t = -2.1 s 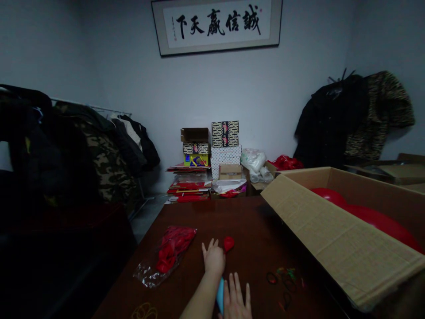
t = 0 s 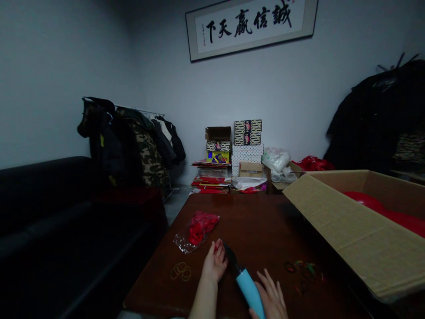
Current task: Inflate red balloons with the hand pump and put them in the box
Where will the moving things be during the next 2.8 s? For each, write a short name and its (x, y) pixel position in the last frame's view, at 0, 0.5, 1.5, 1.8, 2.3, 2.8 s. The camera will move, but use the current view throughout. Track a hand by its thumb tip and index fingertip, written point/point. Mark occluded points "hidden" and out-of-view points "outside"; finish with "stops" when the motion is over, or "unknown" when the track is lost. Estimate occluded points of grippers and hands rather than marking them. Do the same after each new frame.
red balloon: (218, 248) (221, 244) (217, 240) (222, 237) (219, 230) (226, 229)
blue hand pump: (246, 285) (248, 283) (250, 278) (250, 279) (248, 278) (252, 276)
left hand: (216, 241)/(220, 241) (220, 234)/(225, 236) (224, 239)/(228, 239) (228, 239)/(231, 238) (225, 233)/(231, 236) (230, 228)/(237, 228)
right hand: (253, 308)/(252, 284) (259, 308)/(254, 281) (256, 300)/(254, 281) (257, 300)/(253, 287) (255, 302)/(252, 282) (258, 292)/(255, 284)

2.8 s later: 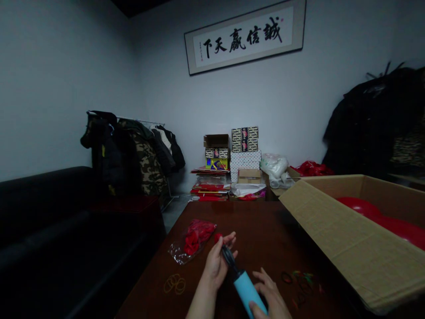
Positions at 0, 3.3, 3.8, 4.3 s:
red balloon: (218, 237) (204, 218) (197, 219) (207, 221)
blue hand pump: (244, 287) (240, 298) (241, 306) (237, 286)
left hand: (223, 236)/(230, 237) (212, 223)/(213, 230) (205, 222)/(206, 228) (215, 228)/(216, 237)

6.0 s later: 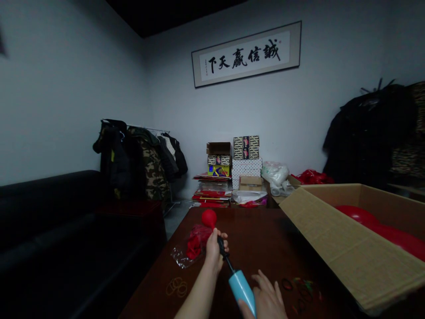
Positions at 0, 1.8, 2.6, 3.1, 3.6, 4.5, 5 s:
red balloon: (209, 218) (205, 221) (211, 221) (200, 221) (207, 223) (203, 227) (205, 223)
blue hand pump: (240, 285) (240, 294) (237, 283) (242, 306) (242, 298) (239, 284) (240, 288)
left hand: (219, 226)/(219, 235) (213, 227)/(214, 234) (218, 226)/(220, 236) (207, 226)/(207, 230) (215, 231)/(216, 236) (214, 229)/(216, 235) unknown
right hand: (241, 298)/(249, 295) (239, 306)/(246, 296) (236, 294)/(243, 287) unknown

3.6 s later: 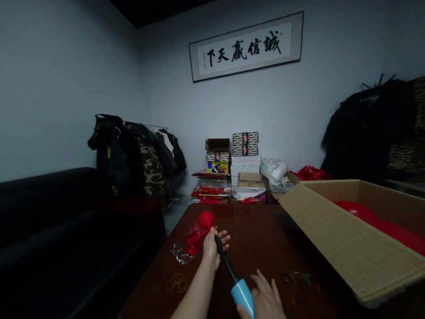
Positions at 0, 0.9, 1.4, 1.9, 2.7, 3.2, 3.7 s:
red balloon: (207, 220) (202, 223) (204, 219) (205, 215) (203, 217) (195, 217) (204, 216)
blue hand pump: (242, 293) (238, 279) (239, 283) (241, 287) (235, 284) (239, 303) (239, 291)
right hand: (239, 305)/(247, 296) (238, 289)/(245, 282) unknown

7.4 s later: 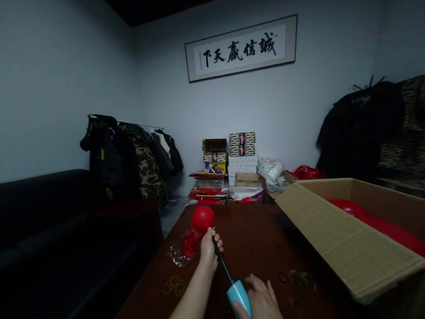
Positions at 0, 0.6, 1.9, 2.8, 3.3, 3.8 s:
red balloon: (203, 219) (216, 216) (209, 216) (216, 217) (199, 217) (205, 214)
blue hand pump: (238, 294) (233, 279) (235, 304) (236, 287) (237, 313) (239, 308)
left hand: (212, 225)/(214, 235) (221, 226)/(222, 237) (215, 223)/(215, 233) (220, 224)/(222, 235) (205, 219)/(205, 228) (213, 222)/(213, 233)

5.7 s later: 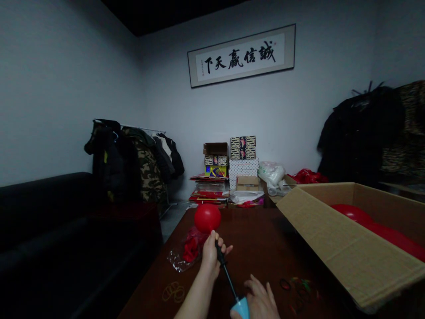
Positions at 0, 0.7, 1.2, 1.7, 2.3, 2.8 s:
red balloon: (207, 219) (215, 226) (199, 224) (205, 226) (212, 237) (199, 234)
blue hand pump: (241, 308) (241, 298) outside outside (237, 304) outside
left hand: (215, 229)/(216, 240) (222, 234)/(225, 247) (210, 227)/(210, 236) (213, 235)/(214, 244) (222, 242)/(224, 256) (208, 235)/(209, 243)
right hand: (239, 301)/(241, 302) (234, 296)/(240, 287) unknown

